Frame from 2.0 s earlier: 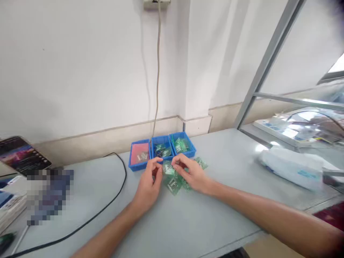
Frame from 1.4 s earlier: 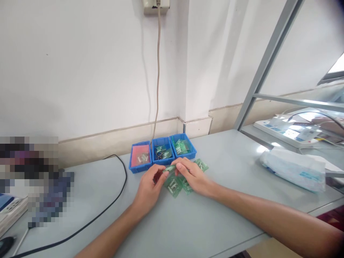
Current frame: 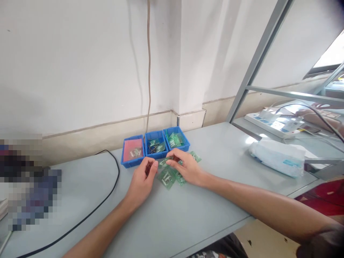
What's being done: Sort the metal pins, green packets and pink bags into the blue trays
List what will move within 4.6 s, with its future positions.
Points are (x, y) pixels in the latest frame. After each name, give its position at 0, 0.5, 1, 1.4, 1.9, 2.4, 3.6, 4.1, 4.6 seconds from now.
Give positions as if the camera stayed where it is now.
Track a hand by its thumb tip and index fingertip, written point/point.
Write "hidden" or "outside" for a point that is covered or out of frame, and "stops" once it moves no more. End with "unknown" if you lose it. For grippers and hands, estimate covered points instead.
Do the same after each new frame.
green packet with white parts: (162, 165) (163, 164) (163, 162) (164, 157) (155, 144) stops
green packet with white parts: (167, 178) (167, 178) (167, 178) (167, 178) (168, 178) (163, 167) (162, 163) (163, 165) (161, 166)
left hand: (157, 163)/(157, 169) (155, 163)/(158, 159) (157, 164)/(161, 162) (157, 164)/(159, 162) (165, 170)/(166, 168) (160, 167)/(163, 166) (159, 168)/(161, 158) (160, 166)/(157, 176) (159, 164)/(155, 175)
right hand: (167, 160)/(168, 161) (171, 156)/(166, 158) (168, 161)/(167, 159) (170, 156)/(170, 152) (172, 154)/(167, 143) (167, 162)/(166, 161) (166, 162)/(167, 157) (168, 160)/(168, 165) (174, 165)/(165, 164)

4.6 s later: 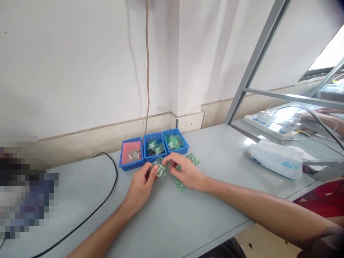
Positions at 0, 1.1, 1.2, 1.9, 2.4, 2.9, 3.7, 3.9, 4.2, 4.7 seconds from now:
green packet with white parts: (160, 169) (154, 147) (154, 147) hidden hidden (154, 149) (167, 168) stops
left hand: (158, 166)/(153, 178) (159, 167)/(159, 175) (159, 167)/(160, 175) (160, 169)/(161, 176) (159, 169)/(161, 175) (160, 169)/(160, 175) (156, 165)/(157, 165) (159, 168)/(160, 169) (162, 172)/(163, 165) (164, 176)/(162, 161)
right hand: (173, 168)/(164, 166) (181, 144)/(182, 134) (182, 144)/(183, 133) (147, 148)/(154, 142) (150, 144)/(153, 140) (155, 154)/(151, 149) (164, 169)/(165, 166) (165, 169)/(161, 165) (168, 163)/(167, 163) (167, 167)/(168, 162)

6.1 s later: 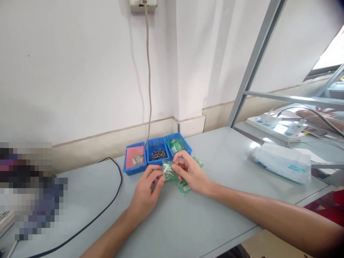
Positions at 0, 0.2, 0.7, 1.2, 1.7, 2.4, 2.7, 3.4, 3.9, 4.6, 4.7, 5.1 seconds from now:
green packet with white parts: (168, 171) (167, 173) (166, 173) (167, 172) (166, 173) (175, 146) stops
left hand: (163, 177)/(166, 179) (165, 180)/(163, 166) (161, 174)/(163, 174) (160, 176)/(165, 167) (163, 175)/(164, 180) (169, 182)/(168, 177) (167, 180)/(169, 175) (164, 176)/(164, 175) (160, 176)/(162, 167) (161, 174)/(161, 184) (163, 176)/(161, 186) (166, 180)/(171, 183)
right hand: (172, 164)/(175, 164) (171, 167)/(171, 171) (171, 173)/(170, 170) (173, 173)/(170, 171) (171, 170)/(170, 169) (180, 151)/(177, 148) (176, 157)/(174, 145) (170, 173)/(174, 174) (172, 169)/(174, 172) (173, 168)/(173, 172) (172, 168)/(171, 173) (173, 165)/(173, 169)

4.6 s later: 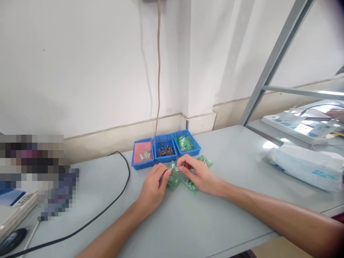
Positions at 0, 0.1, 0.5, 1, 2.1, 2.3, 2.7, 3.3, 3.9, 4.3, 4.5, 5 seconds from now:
green packet with white parts: (174, 173) (174, 174) (178, 171) (177, 172) (174, 167) (172, 166) (171, 166) (175, 172) (177, 173) (174, 175) (174, 175) (194, 137)
left hand: (169, 170)/(169, 180) (171, 172)/(169, 183) (174, 177)/(179, 180) (171, 176)/(176, 168) (170, 170)/(171, 173) (168, 169)/(169, 176) (169, 170)/(167, 179) (168, 173)/(173, 165) (171, 175)/(176, 167) (168, 170)/(165, 182) (167, 169)/(166, 181) (176, 178)/(178, 175)
right hand: (181, 165)/(181, 169) (181, 165)/(179, 170) (181, 162)/(181, 166) (181, 162)/(180, 166) (183, 163)/(177, 168) (180, 167)/(177, 166) (183, 171)/(178, 168) (182, 167)/(182, 170) (181, 164)/(183, 166) (181, 171)/(180, 169) (184, 174)/(176, 173) (198, 139)/(200, 134)

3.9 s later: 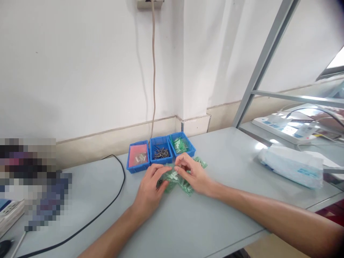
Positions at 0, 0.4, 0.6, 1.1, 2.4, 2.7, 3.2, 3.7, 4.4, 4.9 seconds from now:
green packet with white parts: (172, 176) (170, 177) (169, 177) (189, 140) (180, 145) stops
green packet with white parts: (168, 186) (168, 186) (168, 186) (168, 181) (173, 180) (173, 181) (167, 175) (169, 171) stops
left hand: (166, 178)/(171, 169) (163, 173)/(161, 185) (162, 171)/(161, 184) (171, 180)/(174, 177) (173, 186)/(175, 184) (173, 187)/(174, 185) (164, 170)/(165, 175) (168, 174)/(167, 180) (166, 172)/(167, 175) (168, 173)/(164, 181)
right hand: (176, 166)/(178, 168) (176, 173)/(175, 171) (179, 176)/(171, 176) (192, 142)/(194, 137) (179, 162)/(176, 164) (177, 163)/(176, 167) (174, 172)/(177, 173) (173, 171)/(177, 173) (172, 172)/(174, 172) (173, 169)/(170, 165)

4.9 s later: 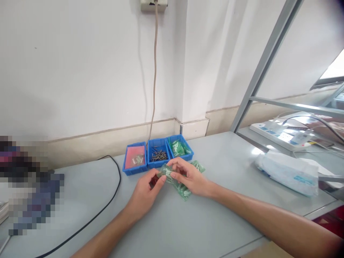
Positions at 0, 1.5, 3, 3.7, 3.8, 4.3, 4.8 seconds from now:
green packet with white parts: (166, 173) (168, 175) (166, 171) (166, 173) (166, 174) (169, 173) (179, 148)
left hand: (165, 176)/(161, 185) (163, 178)/(167, 186) (163, 179)/(169, 175) (161, 174)/(162, 182) (161, 174)/(163, 184) (160, 175)/(163, 188) (178, 202)/(177, 192)
right hand: (170, 173)/(168, 168) (172, 169)/(171, 168) (172, 170)/(173, 170) (170, 174)/(172, 172) (172, 173)/(173, 168) (173, 171)/(172, 170) (187, 148)/(186, 151)

